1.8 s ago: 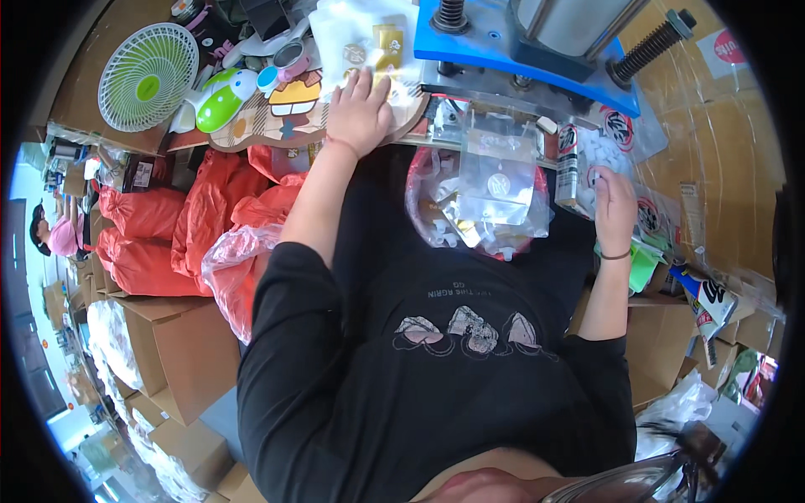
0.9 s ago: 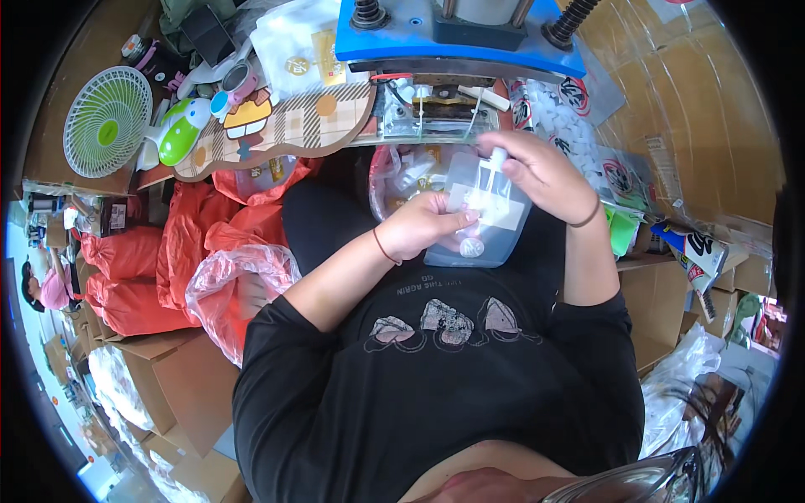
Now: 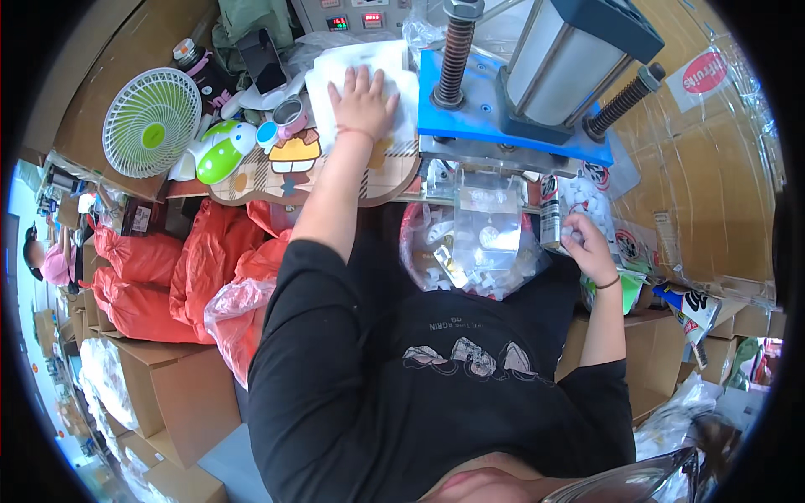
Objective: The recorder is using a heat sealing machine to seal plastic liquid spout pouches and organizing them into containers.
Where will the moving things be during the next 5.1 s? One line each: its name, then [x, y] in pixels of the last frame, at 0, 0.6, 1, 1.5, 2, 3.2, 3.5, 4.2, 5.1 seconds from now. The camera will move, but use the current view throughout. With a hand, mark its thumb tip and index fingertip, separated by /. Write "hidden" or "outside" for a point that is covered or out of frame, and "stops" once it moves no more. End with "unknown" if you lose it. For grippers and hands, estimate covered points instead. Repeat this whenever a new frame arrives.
clear pouch with gold label: [362, 103] [396, 215] [483, 275] [510, 290] [495, 235] hidden hidden hidden hidden
clear pouch with round logo: hidden [362, 152] [362, 152] [362, 152] [362, 152] [500, 274] [486, 223] [484, 225] hidden
clear pouch with gold label: hidden hidden hidden hidden hidden [374, 129] [374, 129] [359, 130] [478, 235]
white plastic spout: [572, 235] [581, 213] [530, 226] [527, 247] [493, 170] hidden hidden hidden hidden
white plastic spout: hidden hidden hidden hidden hidden [524, 233] [493, 166] hidden hidden
white plastic spout: hidden hidden hidden hidden hidden hidden hidden [582, 211] [520, 213]
left hand: [391, 94]/[379, 68] [398, 218]/[399, 188] [461, 265]/[467, 260] [491, 278]/[494, 281] [488, 225]/[495, 217] [499, 270]/[502, 273] [489, 227]/[496, 222] [394, 131]/[383, 98] [450, 243]/[450, 241]
right hand: [563, 240]/[565, 228] [581, 220]/[583, 209] [522, 228]/[522, 216] [526, 255]/[523, 237] [567, 220]/[568, 206] [523, 224]/[522, 215] [574, 223]/[575, 208] [581, 217]/[585, 204] [528, 223]/[521, 205]

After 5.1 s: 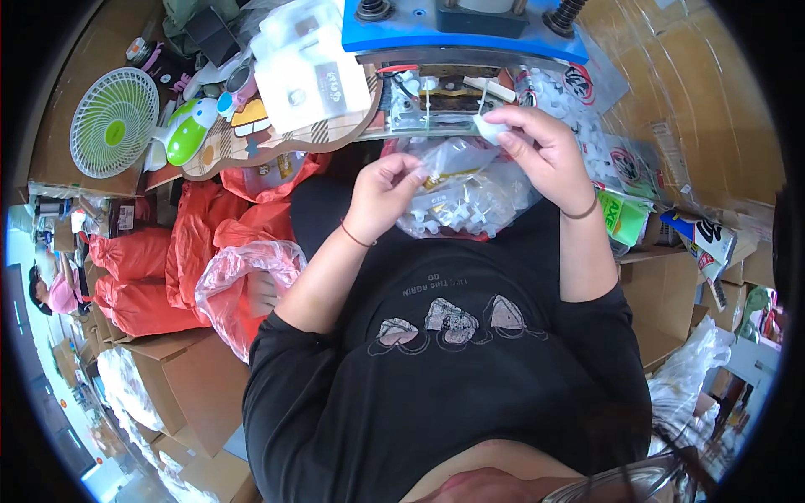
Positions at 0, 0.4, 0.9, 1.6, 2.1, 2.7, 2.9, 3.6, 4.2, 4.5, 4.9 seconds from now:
clear pouch with gold label: [453, 163] [493, 208] [505, 219] [458, 155] [451, 155] [451, 155] hidden hidden hidden hidden hidden
white plastic spout: [489, 128] [514, 161] [528, 182] hidden hidden hidden hidden hidden hidden hidden hidden
clear plastic bag of pouches: [463, 201] [463, 201] [463, 201] [463, 201] [445, 212] [454, 197] [451, 189] [448, 180] [436, 196] stops
left hand: [423, 176]/[424, 175] [467, 191]/[480, 196] [479, 198]/[490, 202] [437, 125]/[444, 127] [380, 181]/[368, 181] [402, 181]/[404, 183] [454, 209]/[459, 214] [472, 233]/[482, 205] [439, 203]/[437, 168] [439, 204]/[429, 154] [439, 198]/[430, 153]
right hand: [500, 138]/[490, 119] [520, 159]/[508, 153] [532, 182]/[515, 174] [510, 215]/[511, 207] [441, 215]/[443, 205] [517, 174]/[498, 176] [529, 181]/[513, 177] [451, 247]/[453, 236] [462, 180]/[458, 174] [442, 199]/[437, 179] [439, 185]/[440, 181]

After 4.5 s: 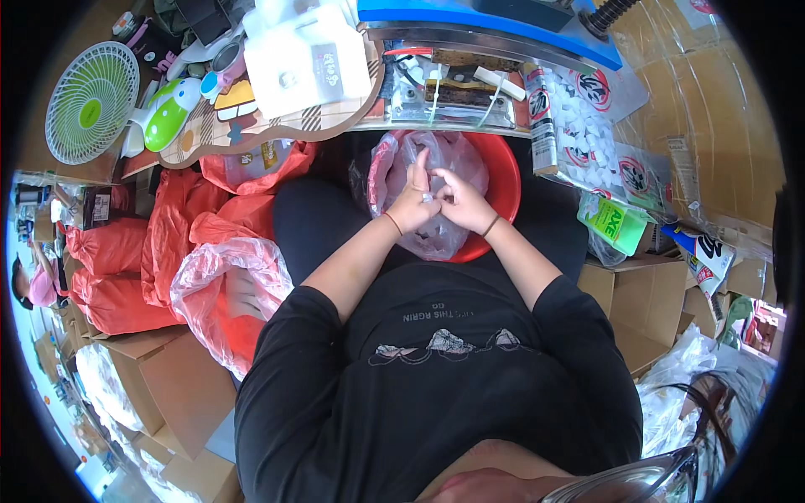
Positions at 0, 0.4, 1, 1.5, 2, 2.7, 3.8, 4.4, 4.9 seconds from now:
clear plastic bag of pouches: [434, 195] [434, 196] [437, 195] [445, 202] [454, 196] [441, 192] [436, 191] [427, 190] [435, 190]
left hand: [433, 203]/[425, 149] [433, 197]/[426, 148] [431, 199]/[431, 155] [433, 182]/[441, 187] [449, 190]/[452, 183] [446, 189]/[451, 194] [457, 195]/[462, 198] [458, 196]/[463, 199] [447, 191]/[444, 185]
right hand: [436, 198]/[431, 176] [433, 183]/[434, 178] [431, 179]/[434, 179] [456, 186]/[459, 184] [490, 219]/[492, 209] [454, 206]/[455, 201] [476, 186]/[478, 185] [466, 206]/[462, 200] [452, 199]/[446, 193]

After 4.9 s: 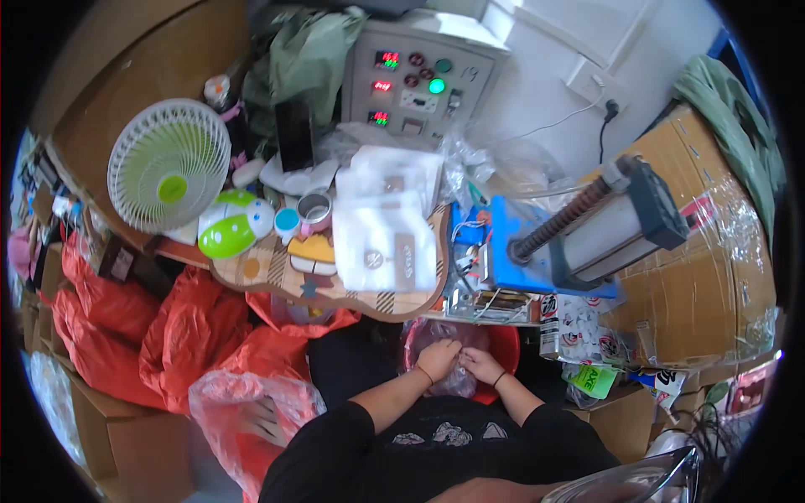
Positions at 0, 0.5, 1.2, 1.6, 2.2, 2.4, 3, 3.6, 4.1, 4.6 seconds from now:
clear plastic bag of pouches: [449, 356] [454, 359] [468, 371] [473, 364] [545, 403] [545, 406] [634, 482] hidden hidden hidden
thin clear plastic liner bag: hidden hidden hidden [429, 331] [383, 343] [386, 321] [386, 322] [434, 365] [456, 364] [480, 374]
left hand: [458, 358]/[456, 352] [446, 391]/[447, 387] [453, 349]/[443, 348] [431, 337]/[416, 335] [396, 327]/[386, 328] [384, 327]/[374, 320] [379, 316]/[378, 313] [450, 366]/[448, 359] [440, 377]/[437, 371] [466, 375]/[467, 365]
right hand: [458, 362]/[452, 356] [459, 376]/[455, 368] [474, 387]/[477, 384] [493, 401]/[492, 397] [626, 408]/[621, 403] [620, 413]/[622, 411] unknown

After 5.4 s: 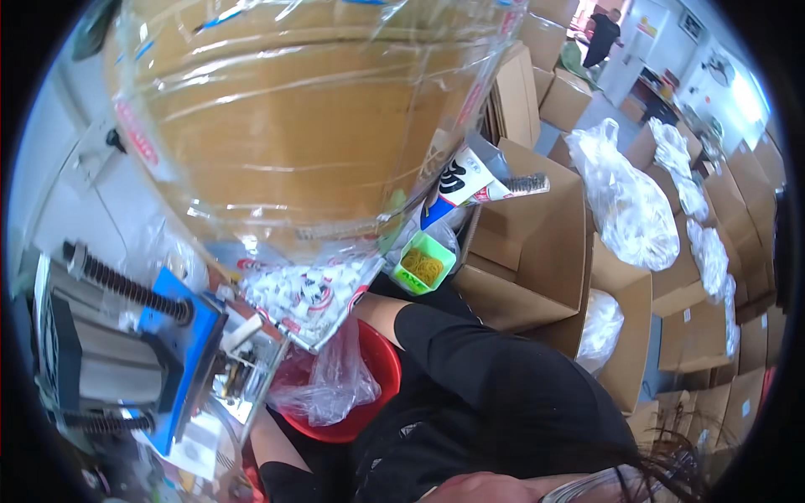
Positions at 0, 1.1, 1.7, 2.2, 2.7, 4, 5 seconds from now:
clear pouch with gold label: [188, 433] [188, 433] [188, 433] [188, 433] [194, 438] [252, 426] [268, 431]
white plastic spout: hidden hidden hidden hidden [315, 285] [269, 411] [248, 373]
thin clear plastic liner bag: [324, 377] [327, 379] [316, 395] [320, 395] [329, 423] stops
red plastic bucket: [333, 377] [327, 378] [312, 390] [319, 391] [310, 403] stops
printed tray of white spouts: [306, 296] [306, 296] [306, 296] [285, 310] [246, 374] stops
left hand: [272, 356]/[252, 340] [318, 429]/[294, 422] [293, 442]/[270, 431] [317, 443]/[277, 437] [223, 434]/[200, 427] [258, 438]/[258, 433] [296, 406]/[295, 393]
right hand: [337, 304]/[329, 292] [395, 378]/[379, 344] [398, 386]/[390, 378] [324, 323]/[312, 313] [319, 291]/[303, 279] [271, 409]/[260, 404] [285, 331]/[269, 318]

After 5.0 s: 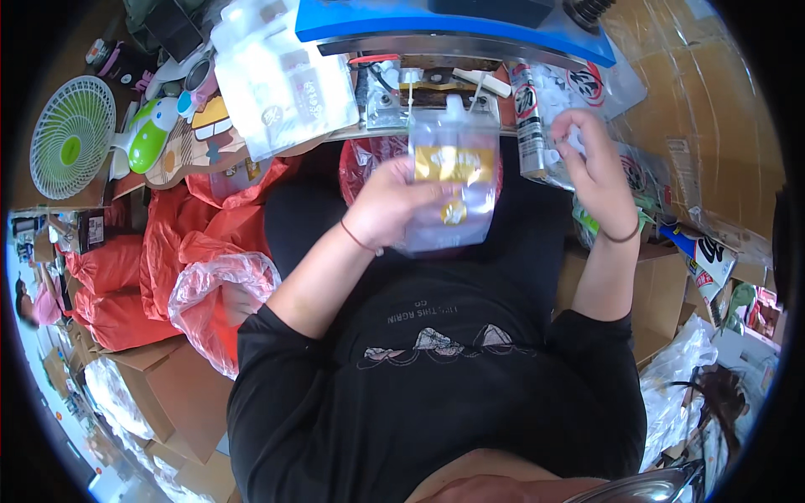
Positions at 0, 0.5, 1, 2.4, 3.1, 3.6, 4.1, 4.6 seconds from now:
clear pouch with gold label: [450, 180] [441, 141] [441, 141] hidden hidden hidden hidden hidden
clear pouch with gold label: [289, 103] [291, 97] [439, 188] [444, 134] hidden hidden hidden hidden
clear pouch with gold label: hidden hidden [294, 103] [436, 182] [425, 152] [403, 141] stops
white plastic spout: [575, 138] [538, 166] [466, 125] hidden hidden hidden hidden hidden
left hand: [455, 186]/[462, 174] [333, 106]/[311, 90] [418, 195]/[417, 200] [408, 191]/[411, 185] [432, 139]/[439, 131] [184, 23]/[136, 38] [192, 15]/[142, 24] [192, 23]/[143, 30]
right hand: [554, 138]/[557, 114] [526, 174]/[529, 148] [482, 133]/[472, 122] [485, 132]/[481, 128] [560, 176]/[567, 163] [568, 172]/[571, 167] [569, 172]/[568, 162] [570, 171]/[567, 159]

